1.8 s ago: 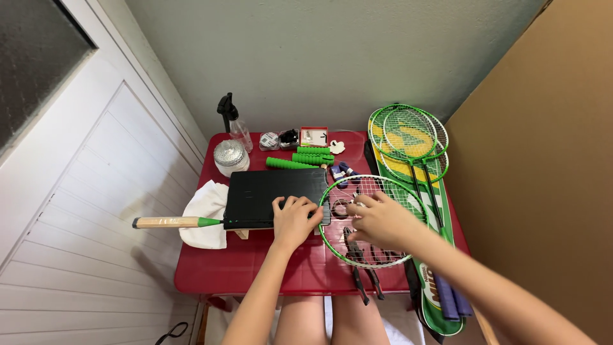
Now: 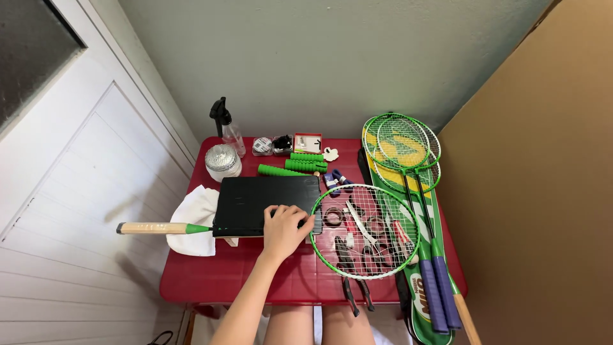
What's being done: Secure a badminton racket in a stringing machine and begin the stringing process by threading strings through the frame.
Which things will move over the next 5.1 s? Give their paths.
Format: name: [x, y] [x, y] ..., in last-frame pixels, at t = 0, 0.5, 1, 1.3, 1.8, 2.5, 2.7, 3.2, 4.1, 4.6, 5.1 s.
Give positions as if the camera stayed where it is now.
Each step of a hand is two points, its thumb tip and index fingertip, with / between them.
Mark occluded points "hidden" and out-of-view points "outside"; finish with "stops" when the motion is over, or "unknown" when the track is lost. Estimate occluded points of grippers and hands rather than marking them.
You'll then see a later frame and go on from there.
left hand: [312, 218]/[303, 221] [311, 217]/[302, 222] [342, 254]/[336, 245] [355, 265]/[348, 256] [349, 267]/[345, 262] [351, 275]/[344, 251] [352, 284]/[348, 271] [352, 282]/[355, 275] [356, 280]/[353, 274] [357, 287]/[352, 280] [365, 295]/[360, 289]

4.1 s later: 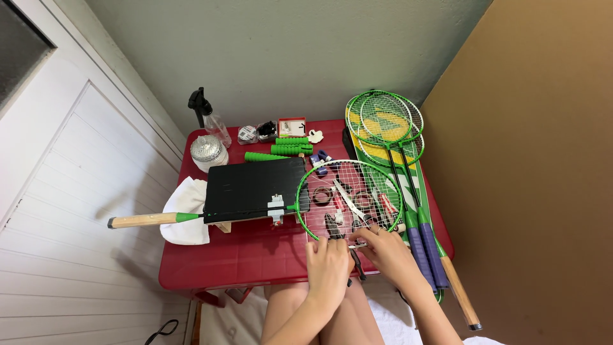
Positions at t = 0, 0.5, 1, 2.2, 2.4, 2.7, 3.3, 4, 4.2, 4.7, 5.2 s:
thin white racket string: hidden hidden hidden [345, 254] [348, 258] [383, 258] [343, 268] [340, 265] [340, 268] [355, 265] [362, 269]
left hand: [345, 255]/[342, 250] [346, 262]/[341, 256] [354, 268]/[349, 263] [304, 180]/[302, 182] [302, 179]/[299, 184] [301, 180]/[298, 185] [305, 184]/[299, 195] stops
right hand: [359, 251]/[354, 237] [359, 253]/[353, 239] [360, 249]/[355, 238] [347, 260]/[348, 255] [354, 272]/[356, 262] [419, 282]/[413, 287] [375, 196]/[375, 189] [331, 169]/[336, 170] [332, 171]/[338, 177] [332, 168]/[337, 171] [343, 156]/[350, 156]

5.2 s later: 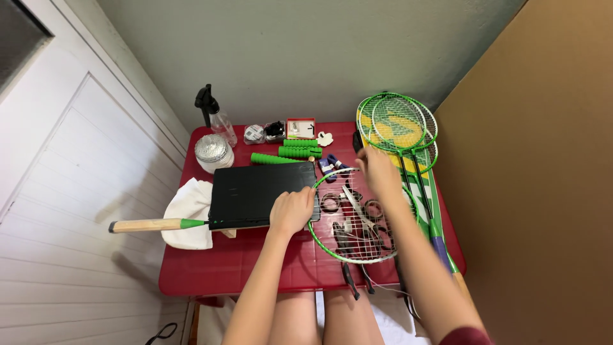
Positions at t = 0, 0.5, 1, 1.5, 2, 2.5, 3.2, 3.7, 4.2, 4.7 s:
screwdriver with red and white striped handle: [398, 214] [398, 214] [398, 214] [398, 214] [395, 214] [395, 165] [387, 160] [497, 87] [424, 186] [416, 183]
thin white racket string: [374, 282] [372, 283] [370, 295] [355, 280] [356, 278] [356, 278] [354, 276] [412, 124] [382, 138] [343, 156]
left hand: [313, 190]/[307, 201] [312, 190]/[306, 202] [313, 191]/[306, 203] [311, 190]/[305, 202] [310, 189]/[304, 201] [310, 190]/[303, 202] [310, 191]/[304, 200] [312, 191]/[305, 201] [313, 190]/[307, 196] [353, 236]/[357, 227]
right hand: [355, 162]/[362, 162] [355, 165]/[355, 166] [354, 167]/[351, 165] [371, 156]/[373, 148] [392, 227]/[398, 213] [403, 172]/[402, 157] [390, 171]/[392, 155] [488, 102]/[504, 92] [424, 193]/[422, 190] [408, 199]/[412, 183]

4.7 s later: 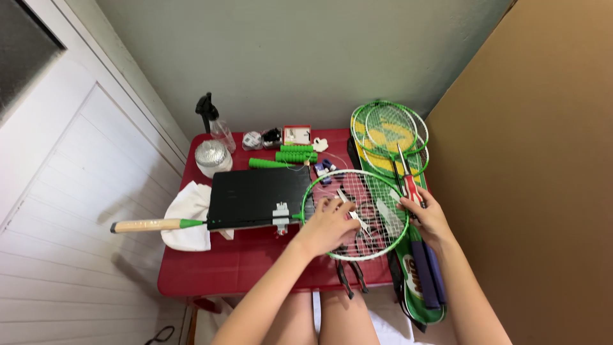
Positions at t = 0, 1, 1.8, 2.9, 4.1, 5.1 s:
screwdriver with red and white striped handle: [411, 186] [414, 205] [429, 256] [410, 260] [390, 255] hidden
thin white racket string: [330, 155] [330, 155] [330, 155] [330, 155] [374, 258] [389, 289]
left hand: [350, 237]/[354, 228] [358, 259]/[362, 248] [357, 254]/[357, 258] [357, 262]/[360, 254] [311, 187]/[300, 170] [315, 185]/[307, 192]
right hand: [404, 201]/[408, 186] [419, 216]/[417, 197] [434, 268]/[435, 248] [415, 270]/[417, 250] [403, 252]/[402, 248] [438, 328]/[449, 326]

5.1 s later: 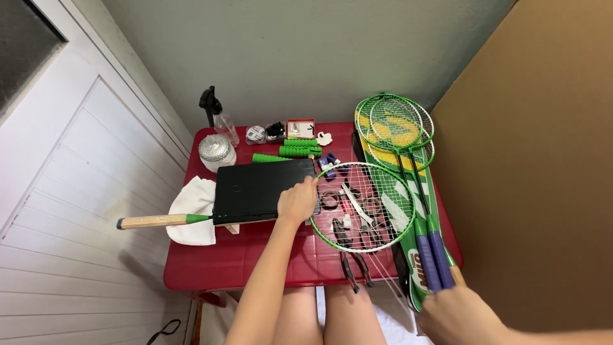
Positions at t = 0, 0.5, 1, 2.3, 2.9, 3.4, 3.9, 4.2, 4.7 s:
screwdriver with red and white striped handle: hidden hidden hidden [372, 153] [373, 154] [375, 143] [371, 146] [377, 149] [393, 153]
thin white racket string: [391, 283] hidden hidden [350, 275] [350, 275] [350, 275] [350, 275] [350, 275] [369, 265]
left hand: [316, 180]/[308, 187] [316, 180]/[310, 188] [346, 178]/[340, 178] [348, 176]/[344, 180] [351, 176]/[341, 176] [353, 174]/[347, 175] [349, 169]/[344, 169] stops

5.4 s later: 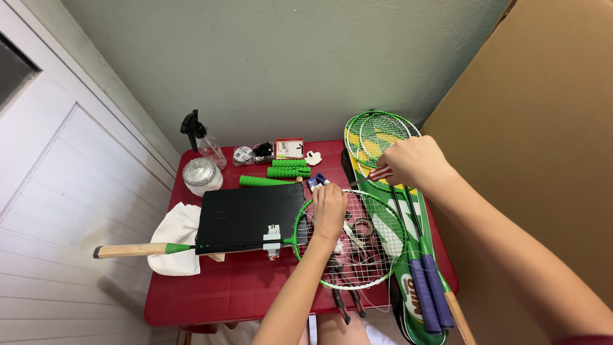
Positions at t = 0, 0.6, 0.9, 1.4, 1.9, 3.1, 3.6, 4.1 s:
green and white badminton racket with wooden handle: [350, 240] [348, 239] [349, 236] [351, 256] [356, 261] [357, 239] stops
screwdriver with red and white striped handle: [378, 173] [360, 178] [366, 175] [387, 177] [408, 179] [343, 173] [348, 170] [399, 170]
thin white racket string: [377, 308] [378, 306] [377, 298] [379, 171] [384, 341] [390, 323] [391, 323] [385, 301]
left hand: [345, 194]/[339, 191] [345, 194]/[339, 191] [345, 192]/[338, 191] [351, 194]/[344, 196] [326, 216]/[316, 221] [316, 201]/[307, 212] stops
right hand: [393, 182]/[387, 173] [369, 176]/[374, 173] [379, 173]/[369, 166] [414, 139]/[422, 143] [410, 191]/[427, 185] [354, 186]/[351, 173] [354, 180]/[355, 170] [395, 181]/[402, 167]

